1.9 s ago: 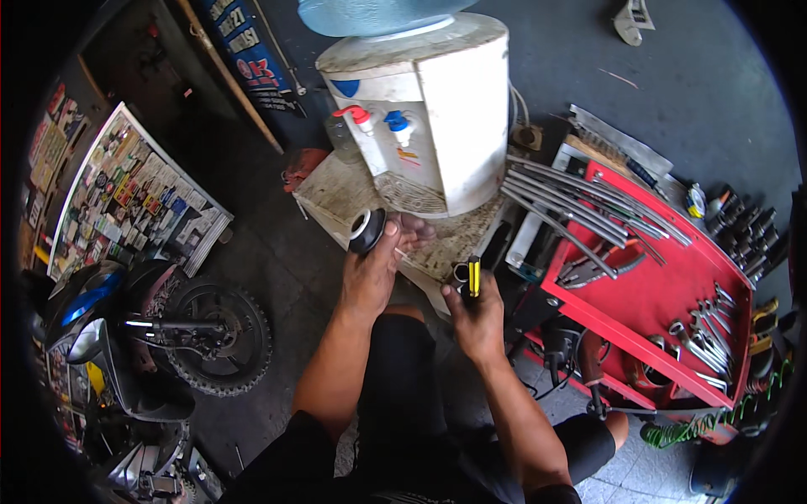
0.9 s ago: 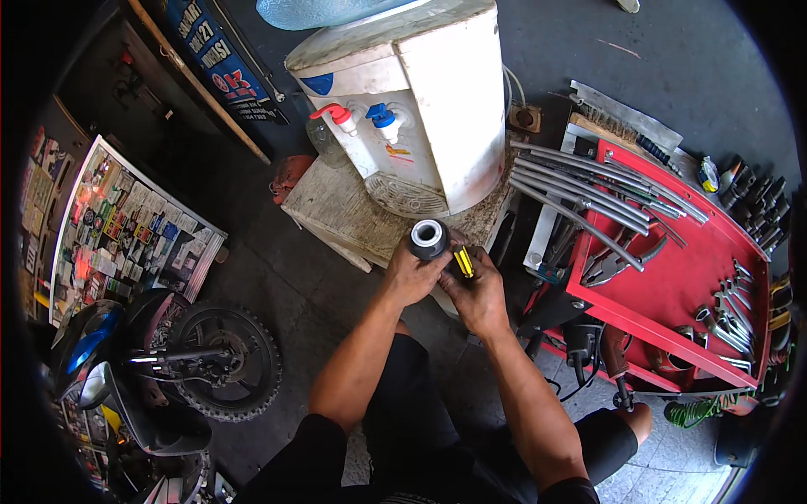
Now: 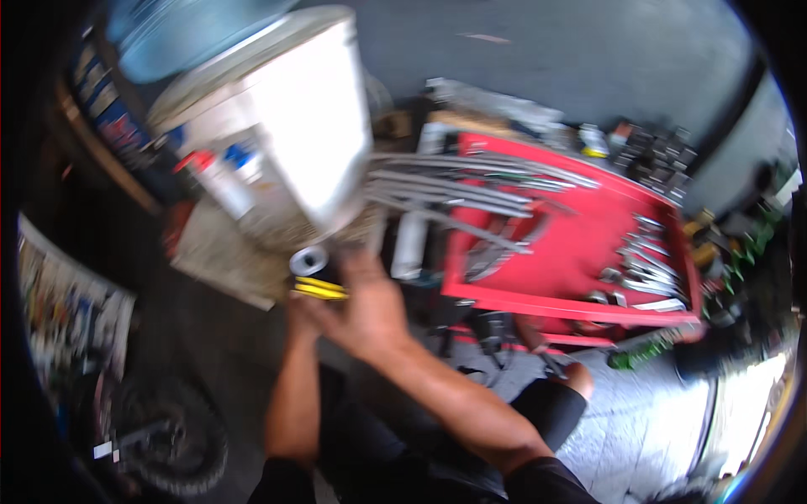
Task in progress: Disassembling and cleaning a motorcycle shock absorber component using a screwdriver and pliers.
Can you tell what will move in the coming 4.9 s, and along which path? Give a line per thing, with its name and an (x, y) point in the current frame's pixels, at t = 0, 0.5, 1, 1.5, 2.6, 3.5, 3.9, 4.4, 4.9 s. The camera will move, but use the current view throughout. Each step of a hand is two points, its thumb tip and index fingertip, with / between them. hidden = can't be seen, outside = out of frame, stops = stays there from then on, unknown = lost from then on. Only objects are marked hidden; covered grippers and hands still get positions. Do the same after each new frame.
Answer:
yellow and black screwdriver: (319, 289) (301, 270) (611, 442) (640, 446) (755, 346) (688, 333) (649, 336) (526, 314) (485, 302)
black rubber diaphragm piston with white ring: (309, 262) (311, 255) (678, 418) (689, 412) (746, 316) (591, 327) (530, 340) (380, 341) (375, 304)
steel socket: hidden hidden hidden hidden (512, 163) (502, 281) (489, 282) (453, 288) (440, 286)
left hand: (330, 276)/(329, 261) (334, 276)/(318, 254) (509, 208)/(487, 168) (626, 174)/(613, 149) (624, 208)/(615, 174) (501, 344)/(500, 293) (477, 343)/(473, 294) (407, 342)/(400, 296) (381, 336)/(367, 302)
right hand: (312, 291)/(336, 248) (297, 281)/(318, 233) (552, 432)/(584, 381) (613, 427)/(626, 406) (742, 336)/(725, 291) (613, 354)/(594, 255) (549, 355)/(549, 254) (429, 346)/(432, 276) (402, 321)/(413, 260)

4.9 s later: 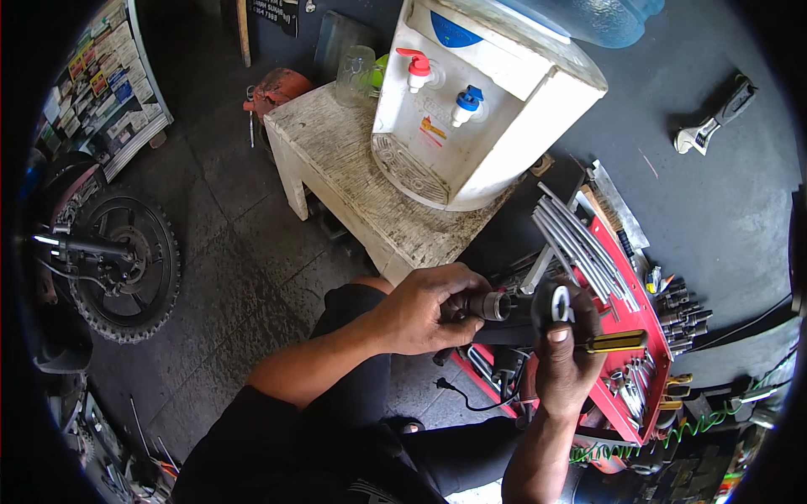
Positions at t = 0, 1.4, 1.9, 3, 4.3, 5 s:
yellow and black screwdriver: (605, 343) (497, 240) (526, 312) (614, 424) (683, 386) (642, 340)
black rubber diaphragm piston with white ring: (555, 306) (442, 222) (442, 231) (425, 222) (425, 222) (434, 242)
steel socket: (487, 306) (423, 245) (418, 242) (431, 242) stops
left hand: (470, 324)/(481, 290) (438, 257)/(436, 227) (430, 261)/(432, 230) (292, 297)/(286, 295) (212, 277)/(207, 276) (422, 272)/(434, 226)
right hand: (554, 327)/(558, 287) (448, 237)/(467, 221) (473, 312)/(483, 290) (598, 435)/(599, 421) (672, 378)/(673, 373) (638, 330)/(622, 327)

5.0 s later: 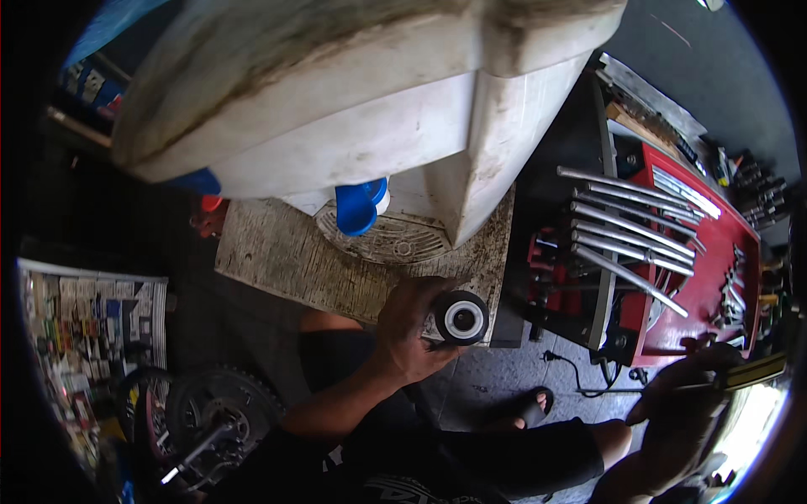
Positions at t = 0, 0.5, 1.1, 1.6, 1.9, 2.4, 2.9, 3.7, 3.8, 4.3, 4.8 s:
yellow and black screwdriver: (731, 379) (629, 395) (620, 389) (499, 359) (498, 392) (510, 388) (523, 387) (503, 382) (502, 382) (515, 379) (522, 391)
black rubber diaphragm piston with white ring: (462, 318) (464, 321) (423, 302) (422, 333) (427, 371) (446, 399) (460, 398) (473, 400) (472, 398) (475, 393) (470, 406)
left hand: (469, 336)/(451, 285) (461, 338)/(451, 293) (452, 337)/(443, 294) (443, 365)/(435, 302) (449, 395)/(445, 349) (448, 416)/(444, 377) (445, 404)/(453, 373) (451, 407)/(456, 391) (450, 405)/(456, 393) (442, 397)/(445, 380) (455, 417)/(463, 383)
right hand: (726, 381)/(714, 340) (599, 400)/(602, 357) (588, 387)/(591, 361) (458, 359)/(469, 341) (454, 380)/(464, 371) (474, 388)/(472, 371) (493, 393)/(478, 368) (494, 380)/(470, 372) (492, 380)/(467, 373) (491, 384)/(478, 373) (489, 401)/(484, 384)

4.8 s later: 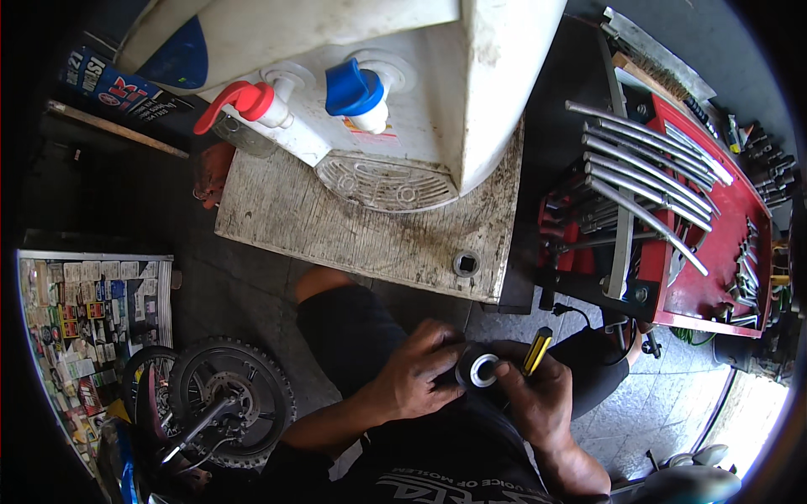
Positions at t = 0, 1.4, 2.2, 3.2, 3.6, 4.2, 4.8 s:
yellow and black screwdriver: (535, 354) (574, 347) (573, 337) (557, 346) (569, 343) (664, 340) (636, 323)
black rubber diaphragm piston with white ring: (479, 368) (467, 257) stops
left hand: (462, 384)/(472, 344) (446, 302)/(430, 270) (482, 296)/(446, 238) (491, 365)/(489, 341) (483, 343)/(480, 320) (467, 284)/(467, 259) (468, 280)/(474, 256)
right hand: (500, 364)/(494, 346) (553, 348)/(523, 328) (562, 341)/(514, 305) (509, 357)/(505, 345) (530, 358)/(536, 332) (688, 379)/(700, 289) (645, 354)/(672, 291)

